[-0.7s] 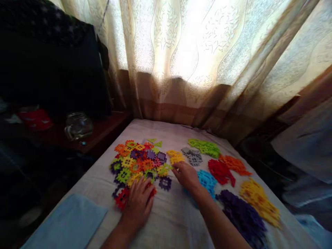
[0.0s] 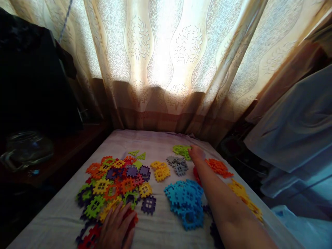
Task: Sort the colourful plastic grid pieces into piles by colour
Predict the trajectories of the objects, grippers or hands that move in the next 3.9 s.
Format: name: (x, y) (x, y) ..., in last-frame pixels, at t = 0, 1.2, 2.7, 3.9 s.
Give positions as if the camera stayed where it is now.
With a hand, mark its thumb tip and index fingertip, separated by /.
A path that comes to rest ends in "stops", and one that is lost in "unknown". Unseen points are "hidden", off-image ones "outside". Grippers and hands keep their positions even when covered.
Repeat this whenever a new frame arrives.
left hand: (129, 228)/(134, 212) (128, 228)/(135, 213) (121, 233)/(131, 218) (115, 219)/(119, 205)
right hand: (189, 149)/(189, 148) (139, 193)/(138, 195) (145, 202)/(140, 202) (156, 231)/(149, 231)

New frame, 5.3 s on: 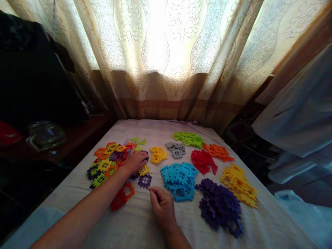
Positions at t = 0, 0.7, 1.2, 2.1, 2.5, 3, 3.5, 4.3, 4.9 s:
yellow square window piece: (144, 170) (144, 170) (144, 170) (144, 170) (144, 170) (144, 170) (144, 170) (151, 160) (156, 153)
yellow grid piece: hidden hidden (102, 165) (119, 164) (127, 163) (160, 153) hidden hidden hidden
left hand: (145, 160)/(149, 158) (151, 155)/(156, 154) (125, 164)/(130, 160) (112, 190)/(116, 185) (125, 163)/(126, 163) (160, 155)/(160, 155) (149, 161)/(150, 160) (147, 156)/(147, 159) (157, 149)/(155, 147)

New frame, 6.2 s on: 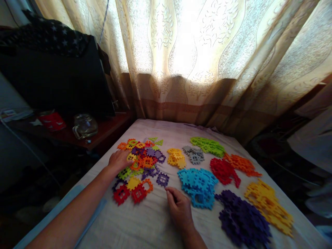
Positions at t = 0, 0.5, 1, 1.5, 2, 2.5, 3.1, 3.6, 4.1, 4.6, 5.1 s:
yellow grid piece: (131, 158) (142, 150) (176, 151) hidden hidden hidden hidden hidden hidden hidden hidden
yellow grid piece: hidden hidden hidden (140, 144) hidden hidden (175, 150) hidden hidden hidden hidden
left hand: (132, 161)/(130, 153) (140, 147)/(141, 147) (178, 148)/(175, 147) (171, 150)/(169, 148) (144, 146)/(142, 143) (149, 143)/(147, 140) (175, 150)/(172, 147) (163, 155)/(163, 152) (158, 163)/(160, 158) (156, 166)/(158, 165) (155, 168)/(159, 167)

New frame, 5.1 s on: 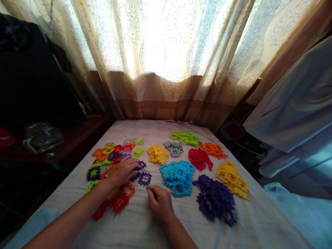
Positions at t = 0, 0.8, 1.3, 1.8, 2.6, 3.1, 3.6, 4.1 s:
purple piece with round hole: (141, 165) (147, 182) (147, 184) (205, 180) hidden hidden hidden hidden
small grey grid piece: hidden (145, 200) (146, 197) (127, 193) stops
left hand: (137, 171)/(140, 169) (141, 184)/(143, 181) (146, 198)/(147, 187) (127, 195)/(130, 185) (123, 194)/(124, 180) (123, 194)/(125, 181) (120, 193)/(125, 182) (115, 193)/(123, 182)
right hand: (150, 190)/(144, 189) (152, 191)/(150, 191) (151, 192)/(149, 189) (210, 184)/(211, 180) (231, 190)/(229, 189) (226, 187)/(224, 184) (177, 189)/(173, 188) (144, 188)/(145, 180)

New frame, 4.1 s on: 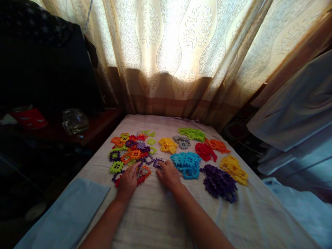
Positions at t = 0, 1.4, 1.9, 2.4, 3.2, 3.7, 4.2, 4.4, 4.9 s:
purple open frame piece: (149, 160) (149, 160) (149, 160) (148, 160) (202, 164) (228, 177) hidden hidden hidden
right hand: (158, 170)/(158, 164) (216, 180)/(212, 178) (194, 178)/(191, 179) (158, 165)/(152, 160) (201, 169)/(199, 168) (226, 177)/(225, 177) (175, 165)/(173, 166) (156, 159)/(154, 157) (149, 151)/(148, 151)

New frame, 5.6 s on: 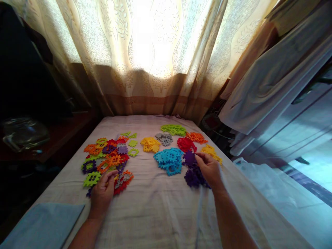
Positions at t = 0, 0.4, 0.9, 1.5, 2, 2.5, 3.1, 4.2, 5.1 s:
solid purple piece: (189, 159) (205, 163) (205, 163) (203, 165) hidden hidden hidden hidden hidden
solid purple piece: (122, 149) (122, 149) (122, 149) (122, 149) (123, 150) (143, 150) (221, 173) hidden hidden
small purple grid piece: hidden hidden hidden hidden hidden (121, 168) (121, 168) (121, 168) (131, 164)
left hand: (114, 176)/(116, 172) (114, 176)/(116, 172) (115, 176)/(117, 172) (111, 177)/(116, 173) (111, 177)/(116, 173) (113, 176)/(116, 172) (114, 176)/(116, 171) (107, 177)/(112, 172) (109, 175)/(112, 170)
right hand: (195, 156)/(193, 154) (211, 162)/(208, 162) (208, 157)/(205, 156) (134, 160)/(132, 154) (123, 156)/(122, 147) (143, 156)/(143, 145) (214, 170)/(214, 170) (166, 159)/(162, 158) (137, 160)/(136, 158)

